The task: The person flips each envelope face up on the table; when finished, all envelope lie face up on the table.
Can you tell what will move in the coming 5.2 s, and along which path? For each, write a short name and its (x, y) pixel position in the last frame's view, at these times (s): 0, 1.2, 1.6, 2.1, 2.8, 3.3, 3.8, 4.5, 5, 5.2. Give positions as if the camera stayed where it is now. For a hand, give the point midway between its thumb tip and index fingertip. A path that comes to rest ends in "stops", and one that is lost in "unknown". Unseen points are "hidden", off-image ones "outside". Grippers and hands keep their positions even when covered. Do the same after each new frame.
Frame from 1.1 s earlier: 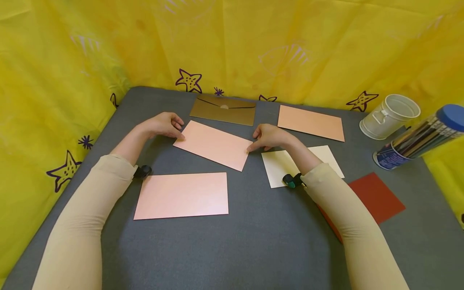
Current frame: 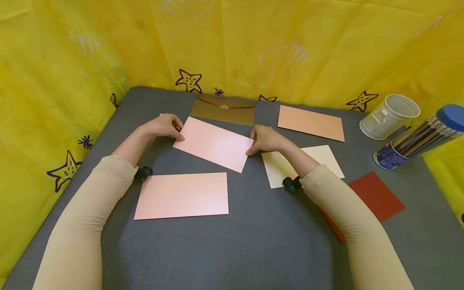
pink envelope: (214, 144) (216, 126) (217, 120) (216, 120) (216, 129) (216, 136) (215, 139) stops
left hand: (179, 134) (177, 120) (176, 114) (175, 115) (180, 119) (180, 124) (181, 126) (181, 125) (198, 135) (206, 153)
right hand: (247, 147) (250, 132) (252, 128) (252, 129) (251, 128) (249, 133) (247, 137) (246, 138) (239, 145) (233, 154)

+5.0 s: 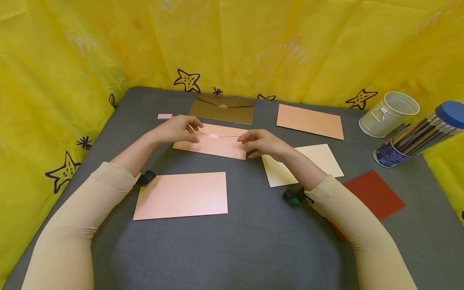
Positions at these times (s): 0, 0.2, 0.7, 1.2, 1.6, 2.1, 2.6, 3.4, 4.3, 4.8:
pink envelope: (182, 196) (182, 196) (182, 196) (182, 196) (182, 196) (188, 189) (199, 179) (227, 154) (234, 133) (235, 122)
left hand: (197, 134) (205, 153) (210, 178) (210, 180) (210, 182) (214, 178) (218, 166) (199, 138) (196, 127) (194, 117)
right hand: (238, 144) (232, 154) (224, 173) (222, 179) (222, 179) (224, 180) (233, 174) (263, 151) (271, 137) (272, 128)

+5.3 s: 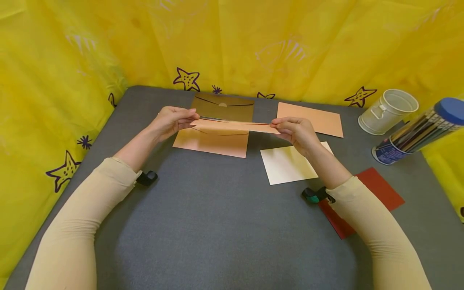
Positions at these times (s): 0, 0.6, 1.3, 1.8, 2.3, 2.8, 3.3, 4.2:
pink envelope: (235, 125) (233, 133) (217, 154) (205, 168) (203, 175) (201, 175) stops
left hand: (192, 113) (194, 117) (182, 135) (171, 148) (171, 152) (169, 152) (171, 150) (222, 125)
right hand: (273, 122) (271, 125) (252, 145) (242, 158) (240, 165) (241, 164) (241, 161) (275, 122)

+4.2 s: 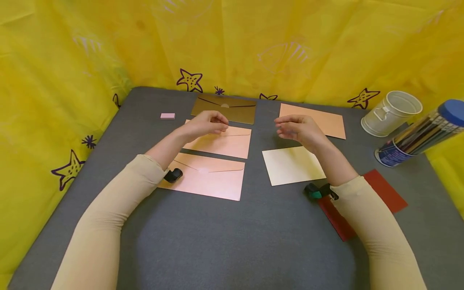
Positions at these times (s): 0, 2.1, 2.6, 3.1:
left hand: (225, 125) (282, 114) (274, 113) unknown
right hand: (276, 123) (342, 126) (339, 120) unknown

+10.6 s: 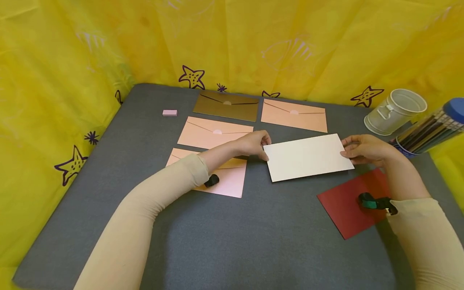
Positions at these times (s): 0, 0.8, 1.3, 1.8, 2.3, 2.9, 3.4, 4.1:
cream envelope: (307, 157) (304, 137) (306, 131) (308, 128) (308, 134) (301, 140) (298, 145) (295, 146)
left hand: (267, 152) (264, 134) (263, 128) (263, 124) (262, 127) (259, 132) (258, 138) (257, 139)
right hand: (340, 149) (342, 141) (346, 138) (349, 135) (346, 137) (344, 141) (336, 146) (333, 146)

